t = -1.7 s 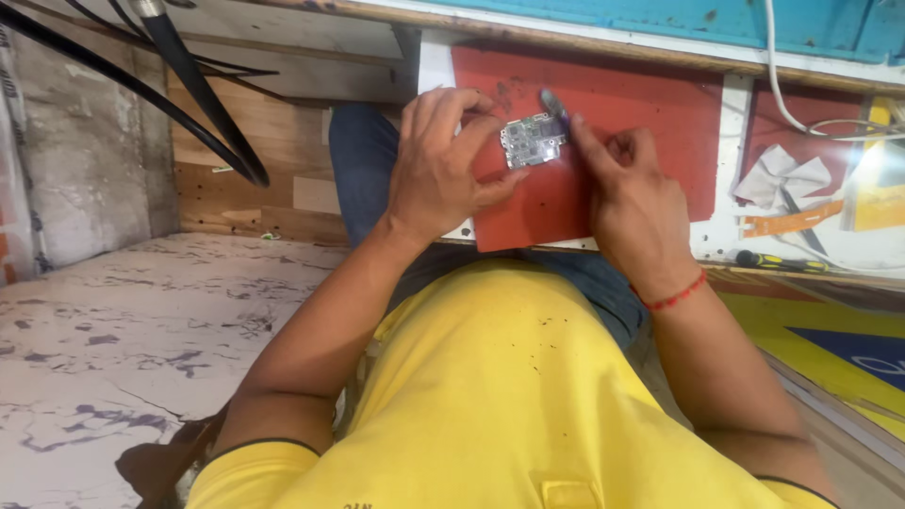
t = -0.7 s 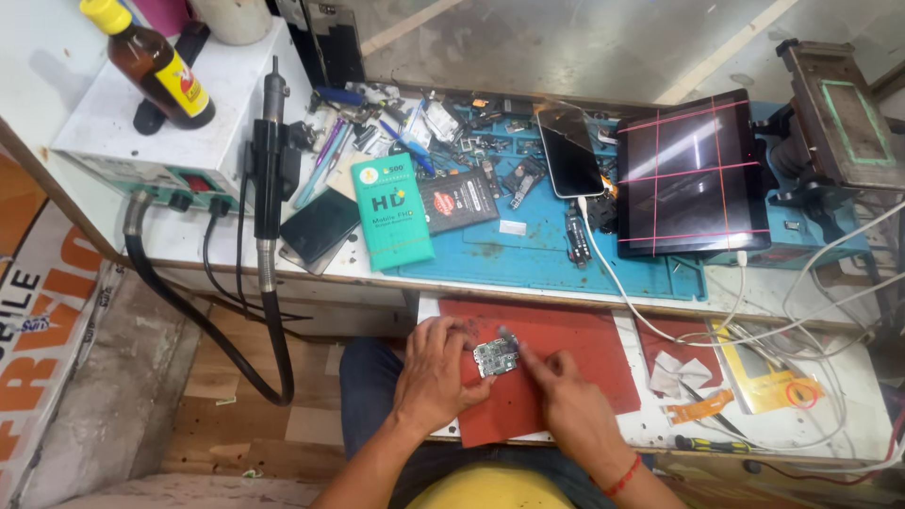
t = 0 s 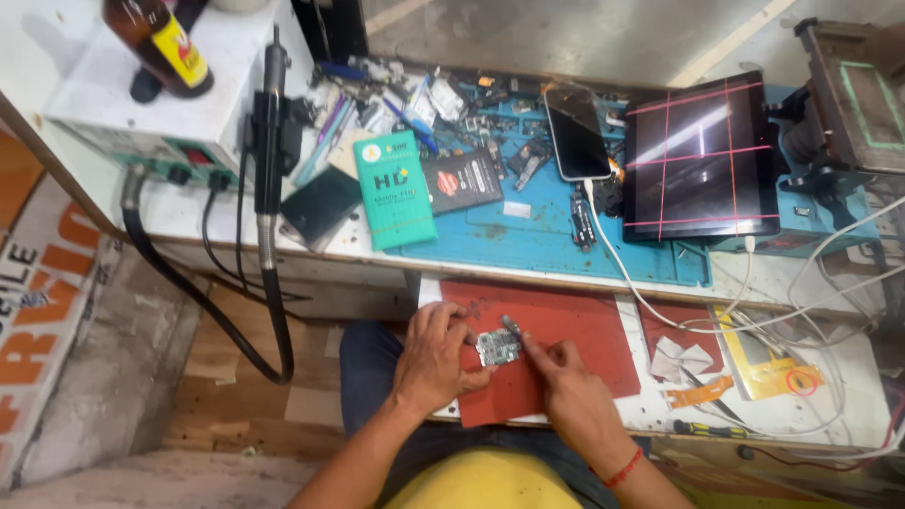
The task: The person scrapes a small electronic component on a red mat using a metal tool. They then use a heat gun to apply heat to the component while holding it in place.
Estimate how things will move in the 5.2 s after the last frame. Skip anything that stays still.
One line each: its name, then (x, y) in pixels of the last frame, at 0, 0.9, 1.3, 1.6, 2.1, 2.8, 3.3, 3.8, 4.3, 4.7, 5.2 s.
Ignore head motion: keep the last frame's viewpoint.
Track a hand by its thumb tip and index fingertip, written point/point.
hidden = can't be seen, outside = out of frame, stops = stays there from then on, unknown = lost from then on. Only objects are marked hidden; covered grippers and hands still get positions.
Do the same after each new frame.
small toothbrush-like scrubbing tool: (515, 329) (517, 329) (517, 349) (512, 325) (508, 347) (498, 340) (504, 347) (523, 337) (519, 314) (502, 354) (504, 347)
left hand: (490, 370)/(470, 341) (491, 371)/(472, 338) (490, 367)/(472, 332) (490, 368)/(474, 325) (490, 360)/(475, 328) (493, 364)/(481, 325) (490, 355)/(479, 328) (493, 359)/(480, 327) (493, 361)/(481, 327) (497, 361)/(485, 323) (492, 357)/(475, 327)
right hand: (558, 385)/(530, 340) (559, 381)/(532, 341) (551, 384)/(517, 347) (553, 383)/(521, 338) (553, 391)/(518, 350) (543, 391)/(507, 349) (550, 385)/(511, 345) (559, 381)/(528, 340) (562, 369)/(531, 325) (555, 390)/(517, 352) (554, 390)/(518, 351)

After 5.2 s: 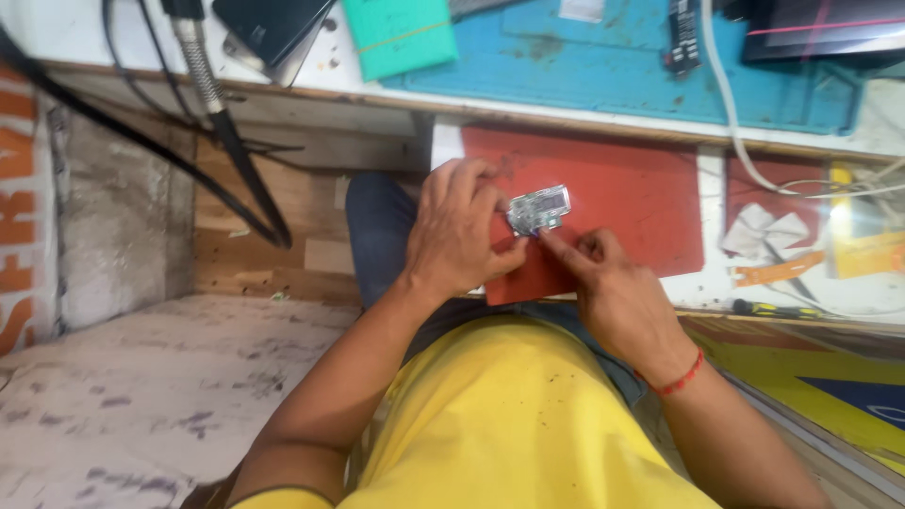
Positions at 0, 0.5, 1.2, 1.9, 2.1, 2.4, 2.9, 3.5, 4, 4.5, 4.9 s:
small toothbrush-like scrubbing tool: (532, 228) (549, 212) (551, 222) (550, 228) (533, 232) (566, 216) (553, 184) (558, 192) (559, 212) (546, 228) (558, 186)
left hand: (517, 240)/(497, 203) (518, 244)/(499, 202) (522, 243)/(500, 203) (524, 240)/(506, 193) (522, 242)/(505, 202) (527, 240)/(515, 195) (525, 233)/(511, 190) (520, 244)/(509, 194) stops
right hand: (590, 279)/(550, 233) (597, 264)/(557, 211) (593, 273)/(556, 221) (595, 258)/(553, 212) (593, 283)/(547, 231) (603, 266)/(570, 219) (603, 250)/(573, 202) (605, 257)/(573, 209) (613, 271)/(572, 221) (595, 278)/(557, 224) (603, 256)/(571, 203)

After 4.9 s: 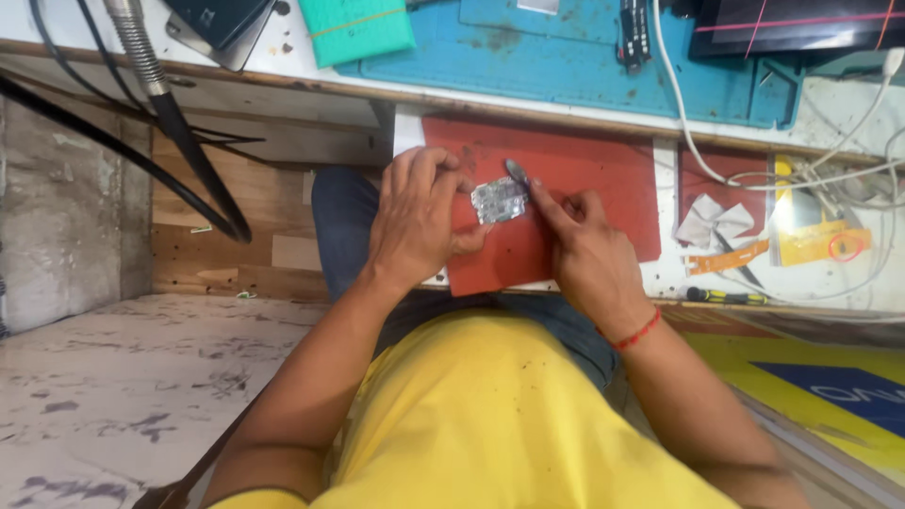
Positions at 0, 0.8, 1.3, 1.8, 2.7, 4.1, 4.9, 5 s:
small silver circuit board: (499, 201) (496, 181) (493, 195) (486, 206) (493, 197) stops
small toothbrush-like scrubbing tool: (519, 174) (506, 189) (502, 185) (528, 178) (487, 215) (488, 201) (514, 167) (500, 204)
left hand: (481, 230)/(465, 187) (490, 222)/(465, 171) (485, 225)/(463, 185) (484, 218)/(464, 155) (472, 228)/(454, 189) (470, 224)/(462, 183) (474, 221)/(456, 181) (473, 228)/(455, 186)
right hand: (566, 243)/(532, 191) (559, 242)/(516, 191) (556, 246)/(517, 197) (573, 224)/(539, 168) (554, 267)/(508, 222) (546, 254)/(502, 202) (558, 231)/(524, 179) (550, 250)/(505, 205)

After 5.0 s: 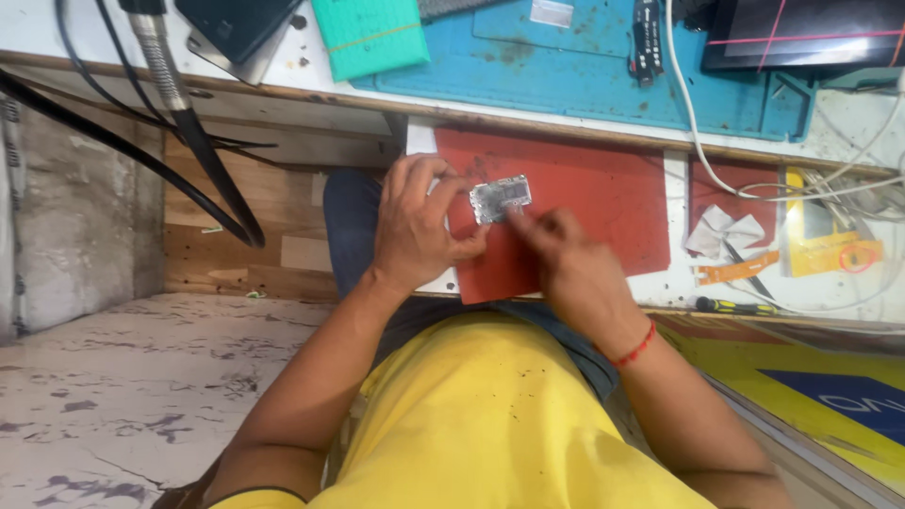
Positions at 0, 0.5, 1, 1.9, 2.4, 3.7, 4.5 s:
small toothbrush-like scrubbing tool: (508, 209) (497, 199) (488, 229) (527, 168) (518, 177) (521, 192) (505, 213)
left hand: (480, 232)/(464, 191) (480, 228)/(461, 183) (479, 242)/(457, 199) (481, 227)/(464, 188) (481, 225)/(464, 186) (490, 219)/(470, 161) (486, 225)/(477, 175)
right hand: (555, 257)/(513, 211) (545, 250)/(510, 204) (553, 267)/(513, 216) (570, 241)/(527, 192) (560, 246)/(522, 200) (565, 240)/(533, 185) (559, 250)/(523, 204)

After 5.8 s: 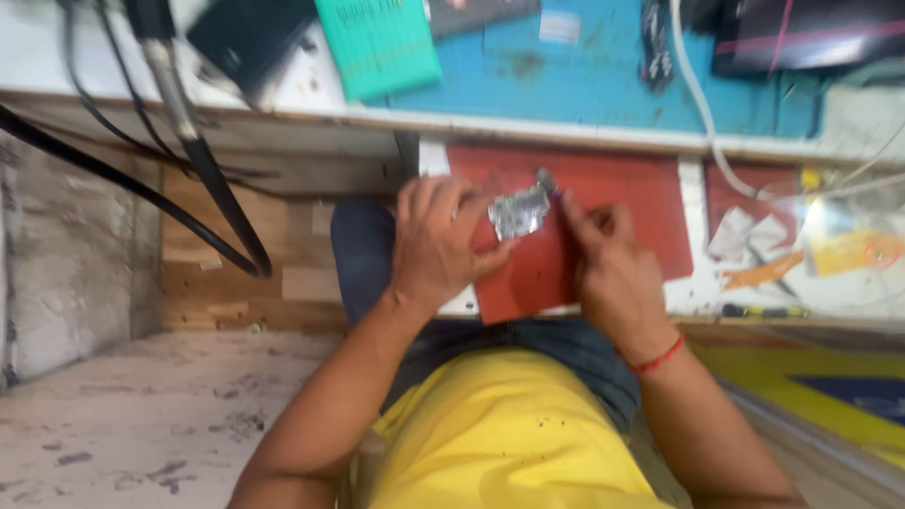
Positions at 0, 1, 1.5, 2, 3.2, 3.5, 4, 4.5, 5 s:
small toothbrush-like scrubbing tool: (550, 185) (533, 203) (536, 210) (537, 195) (535, 201) (523, 218) (513, 227) (541, 194) (520, 221)
left hand: (509, 244)/(493, 195) (503, 252)/(480, 219) (506, 252)/(484, 221) (508, 245)/(485, 215) (497, 249)/(476, 212) (497, 246)/(477, 211) (498, 247)/(479, 208) (498, 244)/(477, 200) (497, 248)/(476, 210)
right hand: (580, 260)/(552, 209) (560, 274)/(530, 229) (578, 271)/(541, 229) (580, 262)/(541, 216) (576, 269)/(540, 221) (566, 265)/(528, 220) (562, 271)/(527, 227) (589, 251)/(558, 198) (571, 263)/(533, 219)

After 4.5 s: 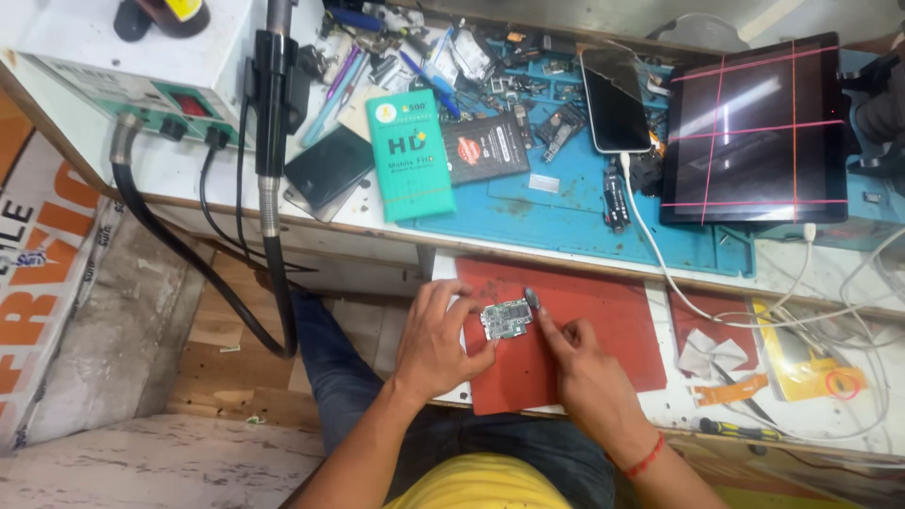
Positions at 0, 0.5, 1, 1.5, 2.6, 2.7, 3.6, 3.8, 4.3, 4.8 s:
small toothbrush-like scrubbing tool: (533, 301) (514, 323) (502, 332) (498, 329) (528, 294) (506, 324) (529, 304) (530, 294) (514, 301) (500, 307)
right hand: (574, 354)/(547, 306) (558, 363)/(526, 322) (551, 364)/(519, 321) (554, 357)/(521, 320) (565, 355)/(532, 313) (556, 358)/(521, 317) (565, 361)/(533, 319) (566, 353)/(536, 314) (560, 359)/(523, 318) (554, 373)/(514, 328)

